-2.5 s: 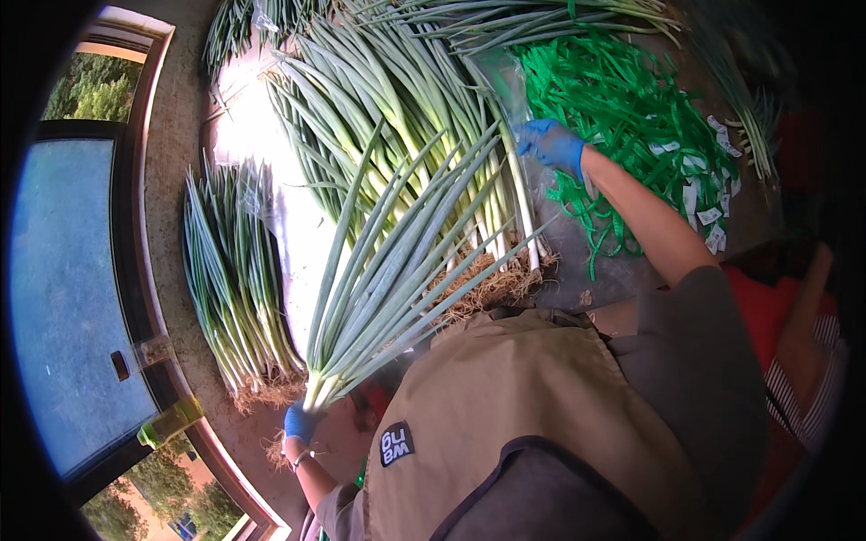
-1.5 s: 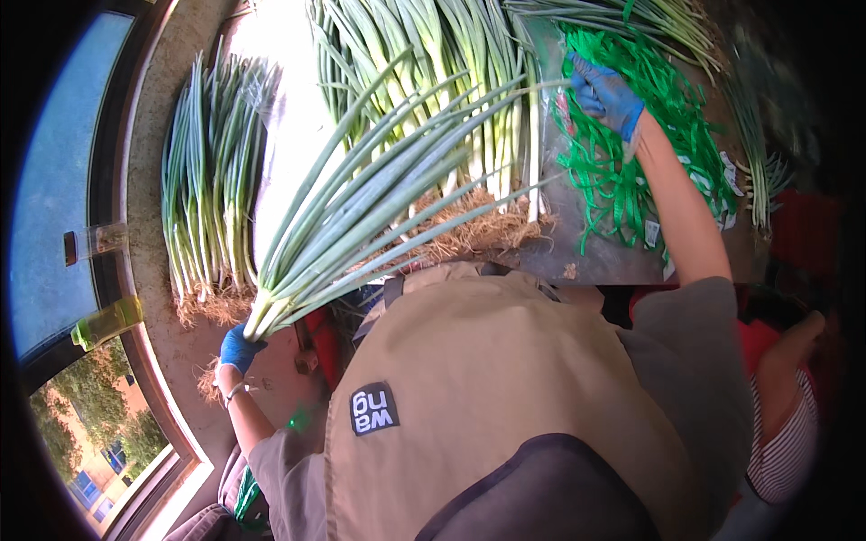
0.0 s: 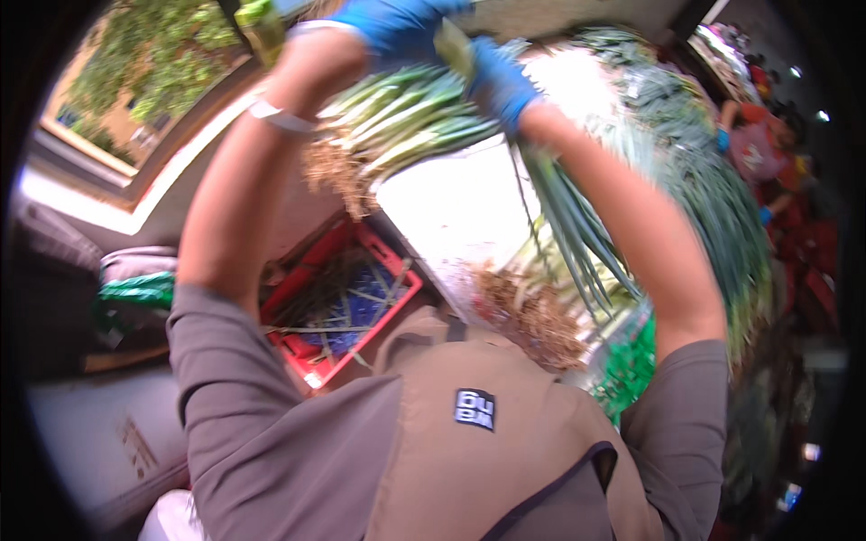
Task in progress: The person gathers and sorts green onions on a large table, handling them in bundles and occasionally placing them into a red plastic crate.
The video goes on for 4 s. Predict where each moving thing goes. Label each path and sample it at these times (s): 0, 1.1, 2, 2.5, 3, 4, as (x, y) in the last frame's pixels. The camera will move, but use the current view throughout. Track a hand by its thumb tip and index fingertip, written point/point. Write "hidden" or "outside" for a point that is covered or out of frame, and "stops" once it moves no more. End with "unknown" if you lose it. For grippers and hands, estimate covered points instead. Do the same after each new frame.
bunch of green onions: (528, 151) (786, 399) hidden hidden hidden hidden
bunch of green onions: hidden hidden (561, 195) (556, 196) (556, 143) (678, 216)
left hand: (438, 55)/(464, 22) (586, 248)/(580, 239) (518, 234)/(503, 220) (527, 229)/(521, 232) (533, 177)/(531, 182) (542, 216)/(554, 208)

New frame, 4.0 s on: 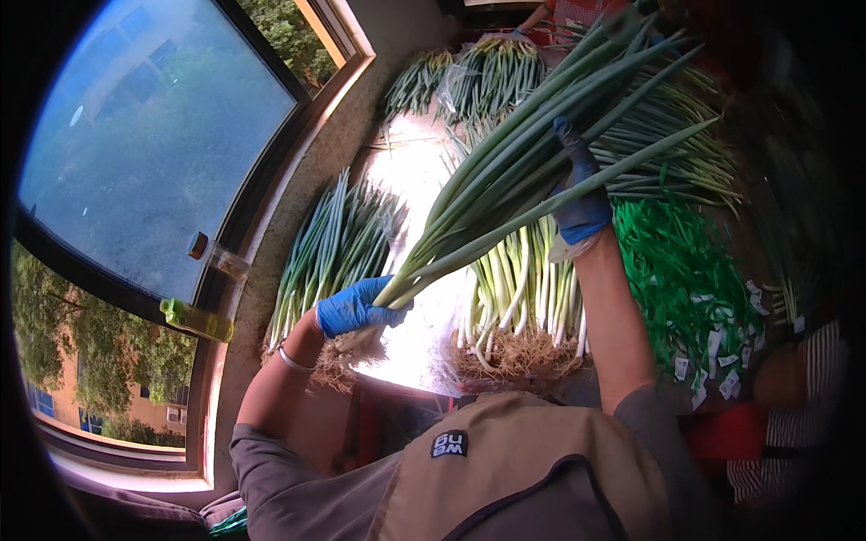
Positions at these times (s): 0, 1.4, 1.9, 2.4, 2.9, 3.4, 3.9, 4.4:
bunch of green onions: (490, 203) (495, 297) (494, 308) (486, 311) (471, 312) (464, 317) (458, 306) (453, 309)
loose green onion leaves: hidden (542, 346) (641, 359) (630, 300) (588, 253) (601, 249) (488, 343) (455, 346)
left hand: (400, 320)/(409, 303) (422, 349)/(423, 336) (397, 343)/(393, 333) (386, 352)/(390, 344) (389, 358)/(389, 339) (402, 346)/(394, 346) (400, 331)/(382, 352) (404, 354)/(399, 353)
right hand: (561, 132)/(546, 118) (439, 339)/(453, 335) (546, 351)/(558, 344) (589, 260)/(590, 259) (571, 262)/(575, 274) (588, 261)/(589, 272) (497, 335)/(472, 324) (460, 338)/(457, 327)

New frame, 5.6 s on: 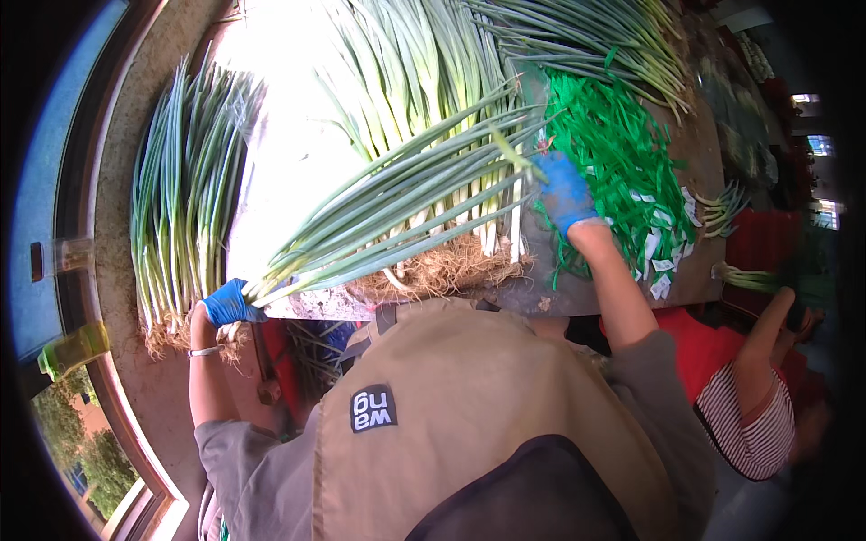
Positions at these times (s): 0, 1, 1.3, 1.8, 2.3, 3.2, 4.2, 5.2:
bunch of green onions: (372, 216) (343, 238) (344, 227) (352, 222) (348, 238) (345, 245) (345, 247) (332, 247)
loose green onion leaves: (521, 162) (462, 185) (416, 247) (384, 228) (501, 110) (553, 182) (507, 194) (598, 127)
left hand: (265, 318)/(264, 301) (268, 322)/(263, 311) (271, 315)/(267, 301) (252, 319)/(250, 301) (240, 329)/(235, 318) (231, 324)/(221, 322) (226, 320)/(218, 314) (217, 333)/(210, 327)
right hand: (539, 180)/(536, 169) (470, 198)/(469, 188) (331, 272)/(338, 265) (378, 254)/(383, 249) (495, 126)/(486, 99) (511, 153)/(517, 164) (475, 199)/(483, 197) (628, 38)/(615, 37)

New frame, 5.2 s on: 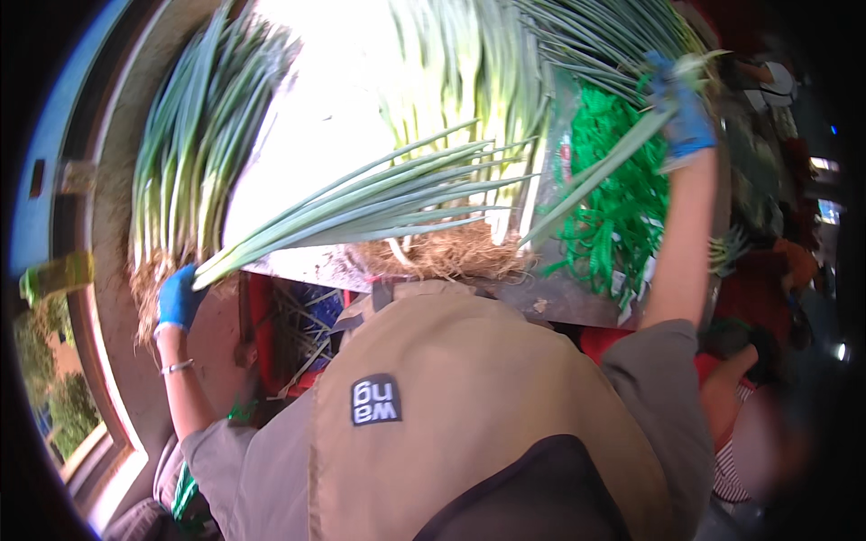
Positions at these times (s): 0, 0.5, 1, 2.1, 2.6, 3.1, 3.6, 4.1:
bunch of green onions: (338, 214) (321, 250) (228, 222) (608, 181) (586, 181) (608, 172) (555, 91) hidden
left hand: (205, 281)/(199, 274) (234, 333)/(232, 332) (123, 297)/(99, 279) (301, 246)/(320, 231) (323, 275)/(345, 262) (331, 258)/(331, 256) (199, 288)/(208, 287) (237, 357)/(235, 362)

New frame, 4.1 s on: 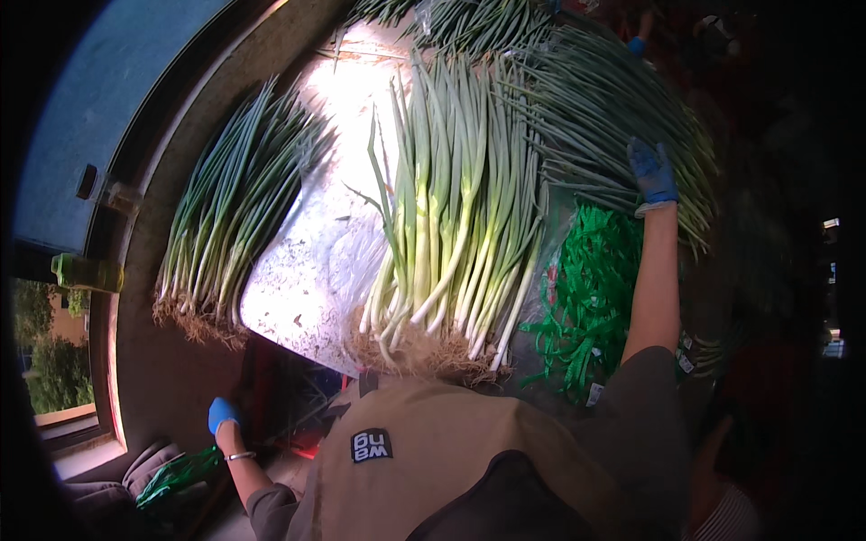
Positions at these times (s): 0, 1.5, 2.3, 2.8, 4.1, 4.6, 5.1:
large single green onion: hidden (440, 234) (440, 234) (440, 234) (449, 182) (454, 194) (483, 200)
left hand: (237, 409)/(234, 413) (407, 268)/(399, 265) (435, 185)/(431, 180) (402, 189)/(407, 191) (426, 235)/(428, 224) (445, 234)/(437, 227) (453, 265)/(440, 269)
right hand: (653, 138)/(631, 136) (456, 279)/(459, 279) (443, 302)/(457, 293) (444, 299)/(458, 291) (459, 154)/(455, 143) (448, 179)/(464, 160) (488, 178)/(510, 157)

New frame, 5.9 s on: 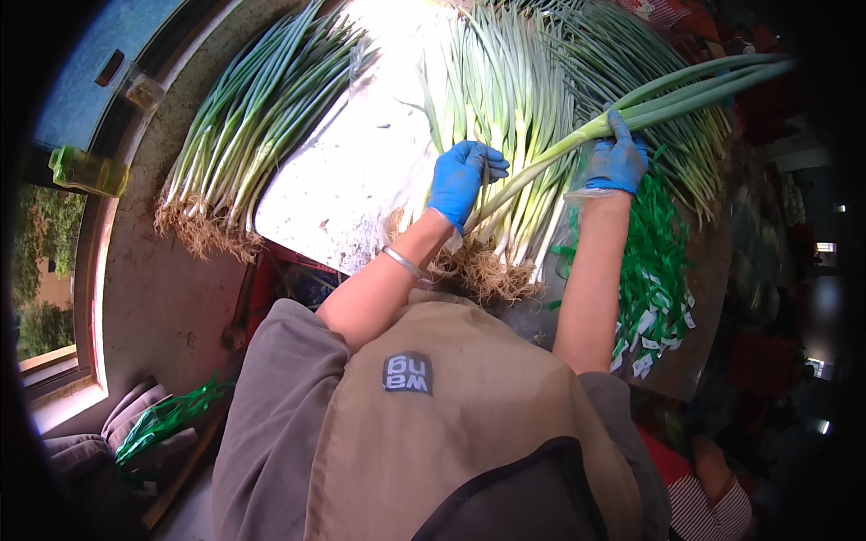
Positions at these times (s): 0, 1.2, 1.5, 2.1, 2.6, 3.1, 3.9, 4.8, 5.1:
large single green onion: (589, 133) (593, 142) (660, 159) (664, 217) (622, 210) (651, 124) hidden hidden hidden
single green onion: hidden hidden hidden hidden hidden hidden (472, 184) (487, 158) (490, 152)
left hand: (485, 149)/(495, 157) (468, 194)/(470, 202) (355, 189)/(365, 191) (296, 214)/(287, 196) (331, 81)/(325, 65) (358, 166)/(358, 158) (452, 213)/(440, 203) (452, 188)/(462, 200) (468, 174)/(477, 187)
right hand: (615, 112)/(627, 109) (654, 100)/(629, 88) (680, 110)/(660, 94) (653, 215)/(634, 210) (616, 239)/(613, 220) (674, 150)/(676, 123) (456, 199)/(455, 202) (502, 141)/(492, 139) (513, 147)/(506, 141)

